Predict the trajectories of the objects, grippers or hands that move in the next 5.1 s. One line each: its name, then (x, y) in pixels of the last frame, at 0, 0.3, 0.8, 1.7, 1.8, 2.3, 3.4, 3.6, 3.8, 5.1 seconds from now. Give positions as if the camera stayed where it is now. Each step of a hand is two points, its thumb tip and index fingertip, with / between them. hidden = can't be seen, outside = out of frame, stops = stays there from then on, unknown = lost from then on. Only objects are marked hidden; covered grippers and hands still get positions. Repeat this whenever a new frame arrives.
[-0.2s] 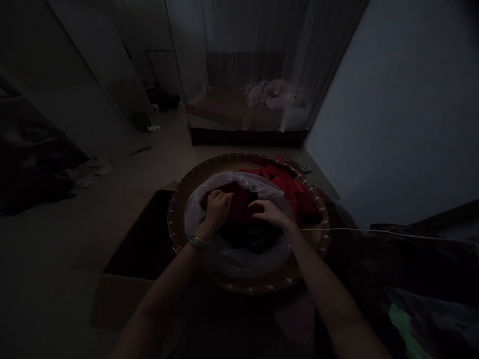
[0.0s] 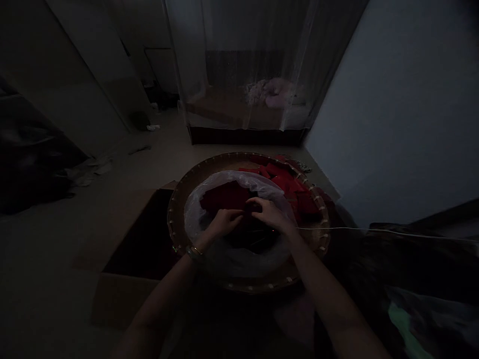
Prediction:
red fabric piece: (244, 210) (244, 216) (243, 219) (247, 216) (245, 216) (244, 215) (235, 214) stops
left hand: (244, 217)/(246, 214) (242, 218)/(243, 225) (239, 219)/(242, 224) (239, 223)/(244, 219) (238, 221)/(243, 216) (241, 227)/(239, 206) (233, 222)/(230, 209) stops
right hand: (254, 213)/(245, 203) (249, 211)/(243, 202) (245, 213)/(243, 208) (247, 220)/(244, 220) (249, 216)/(245, 221) (249, 209)/(244, 214) (244, 219)/(241, 214) (247, 219)/(243, 212) (251, 215)/(248, 203) (249, 205)/(240, 194)

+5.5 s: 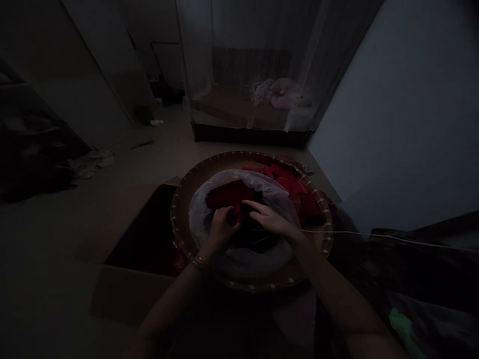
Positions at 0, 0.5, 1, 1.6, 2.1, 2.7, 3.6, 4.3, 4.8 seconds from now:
red fabric piece: (237, 213) (238, 215) (238, 216) (237, 216) (237, 219) (236, 219) (241, 224) (244, 226) (241, 220)
left hand: (237, 222)/(234, 208) (238, 223)/(236, 210) (239, 225)/(237, 210) (239, 223)/(235, 209) (243, 228)/(237, 214) (241, 225)/(238, 211) (239, 210)/(239, 210) (244, 213)/(241, 212) (247, 218)/(246, 214)
right hand: (250, 214)/(241, 201) (251, 204)/(245, 201) (247, 209)/(243, 198) (247, 212)/(241, 206) (244, 212)/(240, 211) (242, 218)/(241, 220) (249, 218)/(248, 214) (248, 214)/(249, 212) (257, 230)/(254, 214)

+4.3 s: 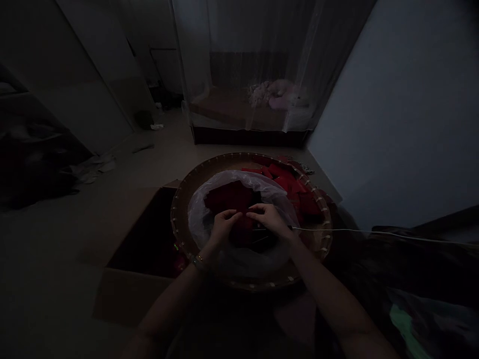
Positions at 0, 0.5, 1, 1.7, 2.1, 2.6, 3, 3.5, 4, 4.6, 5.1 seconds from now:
black corded heating tool: hidden (273, 229) (273, 235) (267, 213) (270, 216) (270, 213) (270, 215) (272, 211) (276, 230) stops
left hand: (243, 213)/(240, 213) (246, 218)/(245, 215) (244, 221)/(242, 215) (254, 228)/(252, 221) (255, 225)/(254, 223) (249, 219)/(250, 224) (250, 219)/(252, 226) (247, 218)/(248, 225) (243, 216)/(245, 219) (244, 210)/(245, 213) (239, 207)/(240, 213)
right hand: (246, 214)/(248, 212) (257, 230)/(253, 214) (267, 245)/(258, 224) (257, 213)/(258, 213) (256, 213)/(260, 216) (261, 207)/(267, 218) (257, 213)/(260, 216) (262, 210)/(263, 214) (259, 210)/(258, 209) (248, 222)/(249, 214) (248, 226)/(247, 215)

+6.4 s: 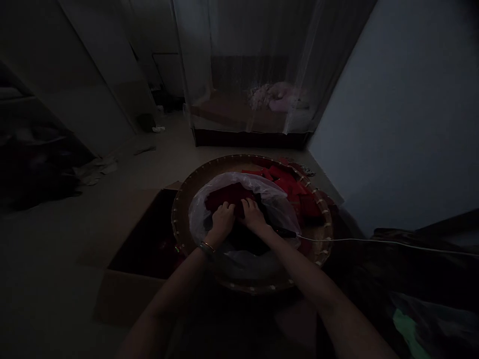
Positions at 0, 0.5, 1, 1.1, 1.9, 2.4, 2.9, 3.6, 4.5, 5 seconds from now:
red fabric piece: (237, 207) (246, 208) (245, 215) (246, 215) (249, 212) (245, 216) (243, 215) (235, 214) stops
left hand: (232, 214)/(234, 208) (242, 215)/(244, 205) (242, 215)/(244, 217) (241, 216)/(244, 217) (239, 218)/(241, 216) (232, 217)/(234, 218) (239, 224)/(239, 212) (235, 220)/(233, 209) stops
right hand: (240, 216)/(241, 201) (258, 203)/(253, 198) (254, 210)/(248, 201) (254, 208)/(249, 203) (254, 213)/(250, 209) (255, 210)/(246, 216) (256, 202)/(247, 210) (244, 218)/(240, 216) (259, 207)/(254, 202) (259, 205)/(252, 199)

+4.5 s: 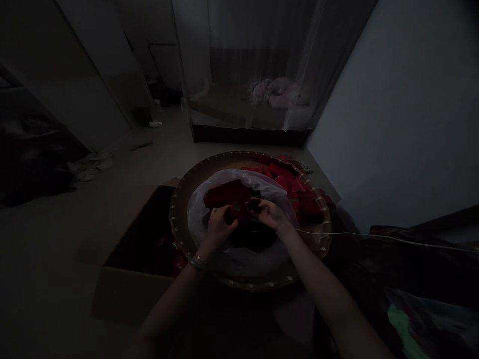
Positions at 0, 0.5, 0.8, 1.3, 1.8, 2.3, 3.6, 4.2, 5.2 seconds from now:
left hand: (234, 218)/(232, 206) (236, 220)/(235, 208) (236, 220)/(236, 208) (237, 220)/(236, 209) (235, 221)/(235, 208) (236, 221)/(234, 208) (236, 222)/(234, 210) (239, 220)/(236, 207) (247, 232)/(246, 222)
right hand: (259, 205)/(254, 199) (259, 202)/(251, 197) (254, 204)/(254, 197) (251, 206)/(242, 199) (245, 209)/(240, 206) (244, 210)/(239, 209) (239, 210)/(232, 208) (246, 206)/(242, 207) (250, 210)/(254, 214)

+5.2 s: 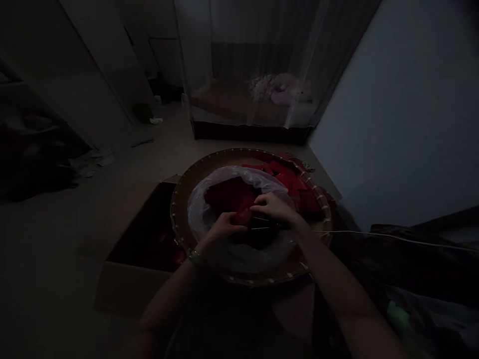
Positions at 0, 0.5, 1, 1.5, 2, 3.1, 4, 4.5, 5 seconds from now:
black corded heating tool: (275, 226) (275, 226) (275, 226) (275, 226) (275, 226) (275, 226) (274, 223) (271, 204) (272, 201)
left hand: (248, 229)/(247, 219) (251, 229)/(250, 219) (248, 209)/(247, 216) (250, 222)/(249, 214) (250, 229)/(247, 210) (251, 228)/(249, 215) (246, 218)/(244, 214) (254, 224)/(251, 218) (252, 233)/(252, 226)
right hand: (250, 207)/(255, 211) (250, 215)/(257, 220) (251, 211)/(253, 209) (254, 212)/(254, 213) (251, 211)/(249, 212) (242, 204)/(244, 208) (269, 231)/(263, 216) (264, 209)/(262, 201) (261, 205)/(259, 200)

